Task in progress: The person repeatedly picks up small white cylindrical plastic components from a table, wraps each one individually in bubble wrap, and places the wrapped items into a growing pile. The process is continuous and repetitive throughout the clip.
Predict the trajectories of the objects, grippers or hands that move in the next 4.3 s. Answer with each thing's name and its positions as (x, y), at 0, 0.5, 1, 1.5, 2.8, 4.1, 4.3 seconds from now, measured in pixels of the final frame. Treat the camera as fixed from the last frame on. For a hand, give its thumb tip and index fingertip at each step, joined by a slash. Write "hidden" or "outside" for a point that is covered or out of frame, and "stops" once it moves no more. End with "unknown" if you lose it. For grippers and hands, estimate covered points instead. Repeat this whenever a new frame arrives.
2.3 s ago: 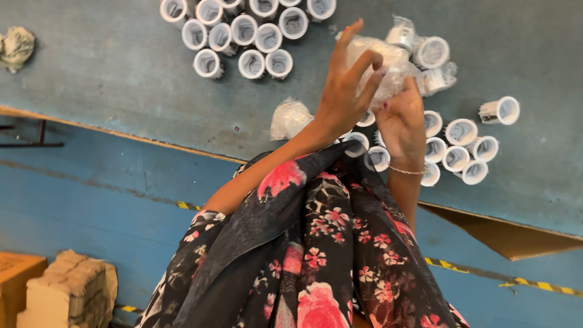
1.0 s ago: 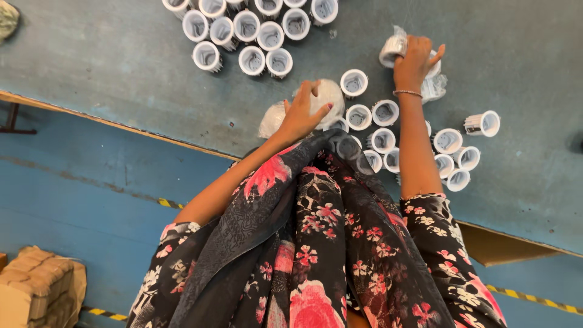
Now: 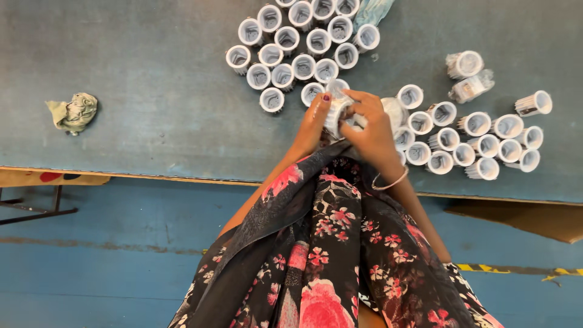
white ribbed cylindrical housing: (337, 105) (281, 120) (273, 113) (267, 109) (306, 124) (308, 146) (309, 147)
crumpled clear plastic wrappers: (338, 108) (311, 108) (284, 116) (283, 126) (272, 168) (259, 183) (260, 183)
left hand: (322, 93)/(338, 100) (273, 92)/(287, 116) (256, 88)/(272, 99) (251, 88)/(266, 96) (311, 144)/(311, 101) (304, 162)/(307, 126) (305, 163)/(310, 124)
right hand: (345, 124)/(349, 118) (344, 94)/(345, 88) (303, 124)/(295, 106) (292, 149)/(281, 149) (322, 120)/(325, 140) (292, 138)/(318, 133) (294, 150)/(321, 135)

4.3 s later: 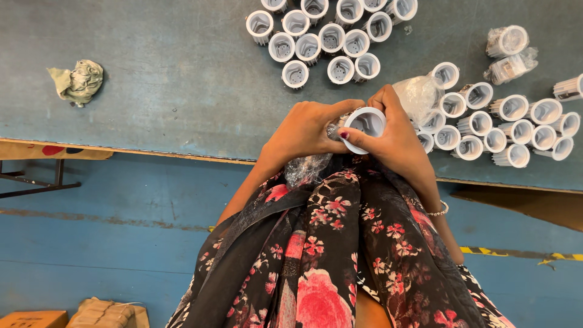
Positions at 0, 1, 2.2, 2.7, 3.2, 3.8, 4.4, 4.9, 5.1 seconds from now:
white ribbed cylindrical housing: (363, 129) outside (537, 92) stops
white ribbed cylindrical housing: (508, 41) (508, 41) (367, 96) (334, 73) (315, 73) (337, 95) (379, 84) (362, 95) (360, 95)
crumpled clear plastic wrappers: (307, 169) (372, 87) (375, 128) (327, 127) (317, 127) (319, 137) (330, 129) (339, 140) (339, 139)
left hand: (354, 147)/(364, 104) (368, 28)/(363, 20) (397, 79)/(401, 69) (329, 63)/(346, 71) (298, 57)/(318, 56) (322, 71)/(334, 91) (344, 106)/(328, 64) (356, 115)/(361, 67) (355, 115)/(360, 65)
right hand: (345, 133)/(375, 116) (576, 58)/outside (396, 109)/(408, 94) (461, 98)/(489, 102) (364, 111)/(361, 103) (360, 105)/(360, 87) (395, 77)/(402, 89) (413, 71)/(385, 93) (409, 75)/(383, 95)

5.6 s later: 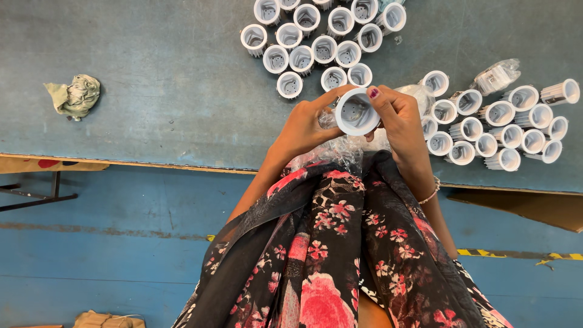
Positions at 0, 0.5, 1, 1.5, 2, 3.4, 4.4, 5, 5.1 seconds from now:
white ribbed cylindrical housing: (357, 112) (351, 112) (352, 117) (354, 121) (354, 125) (355, 130) (345, 120) stops
crumpled clear plastic wrappers: (330, 153) (326, 153) (324, 153) (326, 153) (326, 156) (324, 160) (318, 157) stops
left hand: (347, 131)/(352, 86) (343, 130)/(348, 85) (343, 129)/(353, 88) (344, 130)/(356, 90) (348, 135)/(357, 98) (345, 138)/(356, 101) (338, 136)/(345, 98) stops
right hand: (374, 90)/(360, 112) (388, 83)/(370, 111) (372, 95)/(366, 116) (376, 99)/(377, 120) (376, 104)/(377, 128) (352, 111)/(370, 130) (372, 115)/(369, 127) (368, 116)/(369, 126) (362, 116)/(367, 125)

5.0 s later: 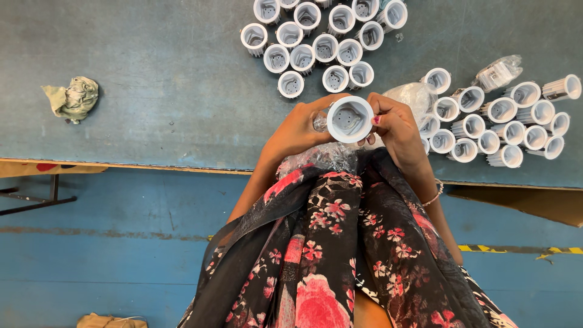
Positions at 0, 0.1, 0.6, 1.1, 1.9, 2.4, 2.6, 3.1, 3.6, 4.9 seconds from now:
white ribbed cylindrical housing: (350, 119) (351, 119) (407, 115) (488, 86) (466, 61) stops
white ribbed cylindrical housing: (499, 73) (499, 73) (499, 73) (499, 73) (503, 77) (489, 84) (461, 107) (375, 116) (292, 137) (270, 120)
crumpled clear plastic wrappers: (322, 159) (323, 159) (372, 157) (411, 94) (384, 154) (453, 168) (452, 162) (374, 177) (298, 194) (210, 162)
left hand: (344, 136)/(350, 99) (345, 137)/(351, 99) (392, 133)/(394, 98) (393, 91)/(385, 102) (365, 137)/(353, 124) (471, 118)/(464, 92) (470, 121)/(472, 101) (361, 127)/(379, 107) (258, 150)/(281, 125) (165, 151)/(178, 136)
right hand: (375, 117)/(376, 127) (369, 117)/(374, 126) (439, 116)/(445, 126) (522, 87)/(530, 94) (517, 88)/(510, 66) (524, 83)/(526, 77) (505, 99)/(492, 106) (442, 143)/(443, 119) (370, 150)/(364, 144) (269, 122)/(280, 126)

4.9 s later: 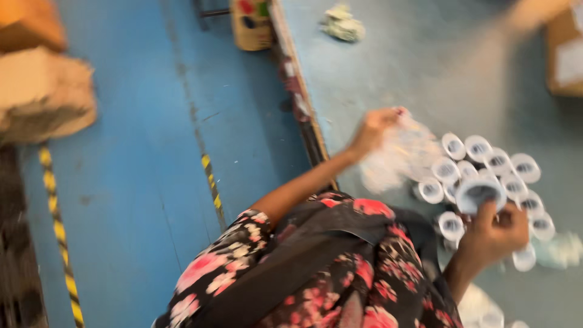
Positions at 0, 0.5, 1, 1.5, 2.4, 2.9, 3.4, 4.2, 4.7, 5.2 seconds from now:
white ribbed cylindrical housing: (480, 196) (448, 182) (445, 181) (446, 187) (510, 276) (516, 270) (513, 278) stops
crumpled clear plastic wrappers: (401, 155) (421, 211) (420, 212) (418, 213) (466, 208) (451, 172) (484, 244) (510, 324) outside outside
left hand: (409, 118)/(413, 123) (453, 199)/(476, 165) (452, 201)/(474, 164) (451, 202)/(475, 169) (494, 199)/(512, 183) (467, 142)/(465, 143) (466, 233)/(469, 243) (523, 279)/(520, 276) (534, 323)/(546, 320) (506, 306)/(516, 324)
right hand: (488, 198)/(485, 207) (502, 187)/(483, 188) (509, 195)/(496, 188) (460, 192)/(498, 188) (546, 284)/(555, 288) (527, 264)/(545, 270) (493, 256)/(513, 257) outside outside outside

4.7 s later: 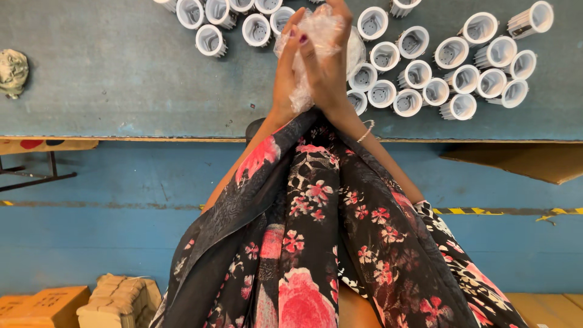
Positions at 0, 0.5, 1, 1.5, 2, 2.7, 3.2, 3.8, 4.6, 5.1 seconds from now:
small stuffed clear plastic bag: (324, 89) (324, 89) (324, 89) (310, 86) (295, 79) (298, 60) (302, 52) (301, 64) (278, 93) (278, 97)
crumpled clear plastic wrappers: (315, 47) (304, 65) (286, 73) (355, 59) (343, 80) (297, 82) hidden hidden hidden hidden
left hand: (292, 38)/(303, 14) (282, 54)/(310, 47) (266, 67)/(283, 55) (324, 73)/(302, 49) (290, 75)/(288, 67) (280, 79)/(281, 60) (285, 81)/(283, 65) (284, 64)/(292, 54) (242, 78)/(250, 71) (236, 73)/(245, 67)
right hand: (301, 44)/(321, 11) (290, 69)/(295, 41) (278, 93)/(281, 56) (340, 66)/(340, 47) (335, 85)/(334, 69) (290, 83)/(286, 53) (300, 59)/(295, 43) (299, 72)/(301, 62) (259, 92)/(258, 80) (245, 87)/(246, 77)

